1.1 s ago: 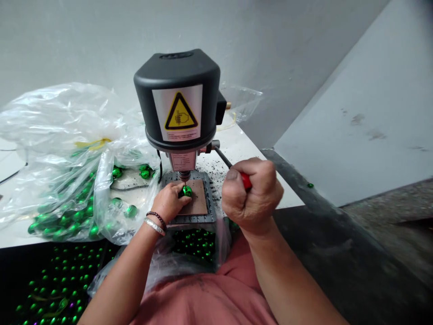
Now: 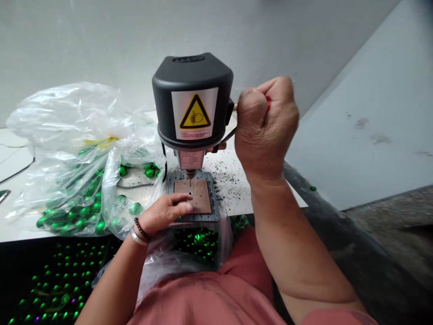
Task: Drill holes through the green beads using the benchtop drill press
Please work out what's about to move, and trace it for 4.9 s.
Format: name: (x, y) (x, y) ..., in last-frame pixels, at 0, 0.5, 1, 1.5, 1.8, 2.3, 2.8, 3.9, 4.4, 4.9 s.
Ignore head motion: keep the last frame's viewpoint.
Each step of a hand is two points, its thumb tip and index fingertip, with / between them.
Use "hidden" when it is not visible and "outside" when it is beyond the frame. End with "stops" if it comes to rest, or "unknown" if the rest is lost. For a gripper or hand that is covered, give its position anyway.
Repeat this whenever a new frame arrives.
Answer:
drill press feed lever with red knob: (265, 104) (267, 107) (269, 114) (270, 121) (266, 145) (252, 180) (242, 192) (263, 98) stops
shiny green bead: hidden (172, 192) (185, 188) (192, 190) (191, 190) (191, 191) (191, 191) hidden hidden hidden
shiny green bead: hidden hidden hidden hidden hidden hidden hidden hidden (161, 174) (155, 181)
left hand: (191, 203)/(192, 201) (180, 193)/(179, 185) (190, 191)/(188, 185) (194, 196)/(191, 186) (194, 195)/(191, 185) (195, 196)/(192, 188) (195, 196)/(192, 186) (159, 168)/(154, 164) (161, 178)/(160, 171) (154, 187)/(155, 179)
right hand: (250, 88)/(249, 109) (246, 90)/(252, 108) (250, 101)/(256, 114) (250, 108)/(256, 123) (248, 134)/(254, 145) (238, 173)/(239, 175) (231, 186)/(232, 187) (246, 83)/(246, 104) stops

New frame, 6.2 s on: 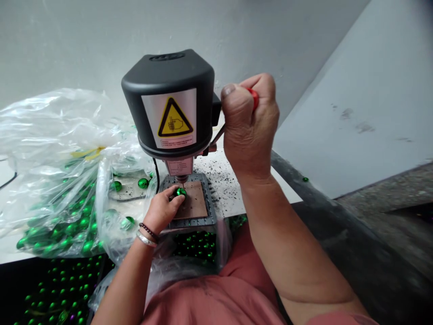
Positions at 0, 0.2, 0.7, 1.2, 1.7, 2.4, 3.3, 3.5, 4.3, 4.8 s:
drill press feed lever with red knob: (252, 98) (252, 99) (254, 139) (244, 185) (241, 190) (252, 105) (255, 114) (255, 116) (251, 103) (241, 85)
left hand: (183, 196)/(182, 188) (185, 198)/(183, 188) (188, 198)/(185, 192) (188, 198)/(185, 193) (187, 198)/(184, 196) (182, 210)/(184, 205) (184, 197)/(183, 191) stops
right hand: (230, 83)/(236, 104) (230, 83)/(236, 104) (233, 125)/(242, 139) (228, 176)/(231, 179) (225, 189)/(227, 186) (235, 91)/(237, 114) (237, 100)/(239, 116) (238, 101)/(238, 120) (233, 87)/(241, 109) (216, 69)/(237, 92)

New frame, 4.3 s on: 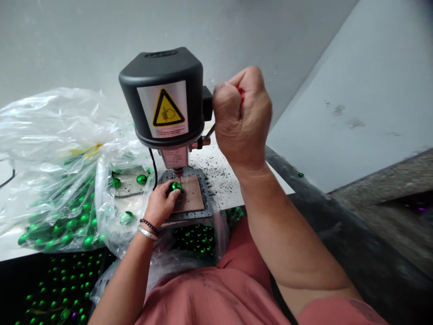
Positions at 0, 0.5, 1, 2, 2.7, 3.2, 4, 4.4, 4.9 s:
drill press feed lever with red knob: (239, 96) (230, 79) (242, 122) (226, 186) (234, 86) (237, 89) (242, 98) (241, 96) (243, 106)
shiny green bead: (141, 180) (141, 180) (141, 180) (141, 180) (141, 180) (147, 181) (176, 186) (178, 187) (183, 188)
left hand: (178, 190)/(177, 183) (180, 191)/(178, 184) (186, 193)/(183, 183) (186, 193)/(183, 183) (143, 178)/(147, 174) (152, 181)/(152, 178) (180, 188)/(178, 183) (181, 189)/(178, 182) (185, 193)/(181, 182)
right hand: (222, 81)/(230, 101) (207, 65)/(227, 87) (224, 110)/(230, 124) (219, 181)/(217, 178) (219, 67)/(226, 95) (222, 68)/(226, 95) (226, 76)/(227, 100) (224, 74)/(230, 99) (225, 91)/(230, 111)

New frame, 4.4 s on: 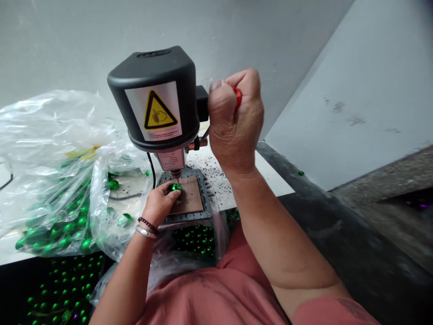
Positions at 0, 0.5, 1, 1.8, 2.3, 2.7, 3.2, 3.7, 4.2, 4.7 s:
drill press feed lever with red knob: (235, 97) (236, 107) (232, 174) (229, 91) (231, 89) (232, 91) (234, 91) (236, 100) (231, 172) (225, 187)
shiny green bead: (176, 189) (181, 189) (180, 190) (184, 197) hidden hidden hidden hidden hidden hidden
shiny green bead: hidden hidden hidden hidden (171, 200) (177, 194) (175, 190) (181, 189) stops
left hand: (179, 191)/(176, 184) (183, 194)/(180, 183) (184, 194)/(181, 185) (188, 204)/(185, 199) (173, 205)/(173, 195) (179, 199)/(176, 190) (176, 193)/(175, 185) (185, 195)/(182, 184) stops
right hand: (217, 75)/(223, 100) (218, 93)/(224, 112) (218, 168)/(220, 169) (217, 70)/(219, 99) (214, 69)/(222, 97) (214, 68)/(222, 96) (213, 68)/(224, 96) (216, 88)/(225, 108) (218, 169)/(219, 171) (216, 184)/(214, 181)

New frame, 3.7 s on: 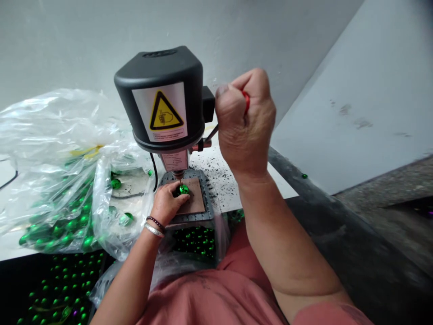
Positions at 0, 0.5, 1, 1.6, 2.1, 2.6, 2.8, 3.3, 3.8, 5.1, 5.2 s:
drill press feed lever with red knob: (244, 101) (236, 174) (229, 189) (233, 86) (234, 85) (234, 85) (235, 84) (234, 86) (236, 86) (232, 82) (233, 82)
shiny green bead: (183, 190) (183, 190) (183, 190) (194, 212) hidden hidden hidden hidden hidden hidden hidden
shiny green bead: (150, 172) (150, 172) (150, 172) (150, 172) (150, 172) (151, 177) (152, 180) (154, 187) (169, 190) (177, 188) (177, 188)
shiny green bead: (116, 183) (116, 183) (116, 183) (116, 183) (113, 177) (122, 185) (128, 189) (144, 203) (159, 204) hidden hidden
left hand: (187, 195)/(184, 184) (187, 195)/(182, 185) (187, 196)/(182, 184) (193, 211)/(190, 202) (127, 177)/(122, 177) unknown
right hand: (224, 88)/(232, 108) (222, 170)/(223, 172) (219, 185)/(218, 183) (217, 72)/(226, 91) (216, 71)/(224, 92) (216, 70)/(223, 91) (218, 68)/(222, 90) (217, 65)/(221, 90) (209, 72)/(222, 89) (213, 63)/(223, 87) (213, 63)/(223, 87)

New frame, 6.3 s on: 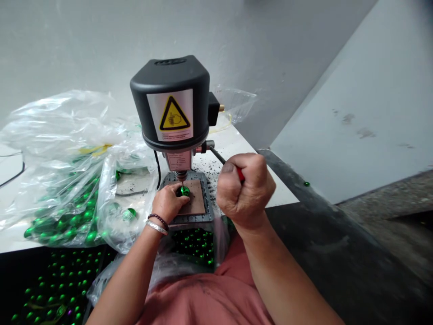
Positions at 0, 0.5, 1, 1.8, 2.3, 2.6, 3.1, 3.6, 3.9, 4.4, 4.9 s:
drill press feed lever with red knob: (238, 175) (236, 183) (244, 145) (234, 88) (234, 88) (234, 88) (235, 87) (234, 89) (244, 120) (237, 177) (230, 190)
shiny green bead: hidden hidden hidden (170, 194) (174, 190) (175, 188) (184, 191) stops
left hand: (187, 196)/(185, 187) (187, 197)/(184, 186) (187, 197)/(184, 189) (169, 190)/(170, 189) (175, 187)/(175, 186) (182, 192)/(178, 186) (186, 196)/(183, 185) stops
right hand: (227, 169)/(225, 171) (224, 179)/(223, 177) (230, 141)/(228, 148) (222, 75)/(229, 92) (220, 74)/(229, 93) (222, 73)/(230, 91) (223, 71)/(229, 91) (220, 72)/(226, 94) (230, 107)/(231, 121) (224, 171)/(225, 171) (221, 184)/(220, 184)

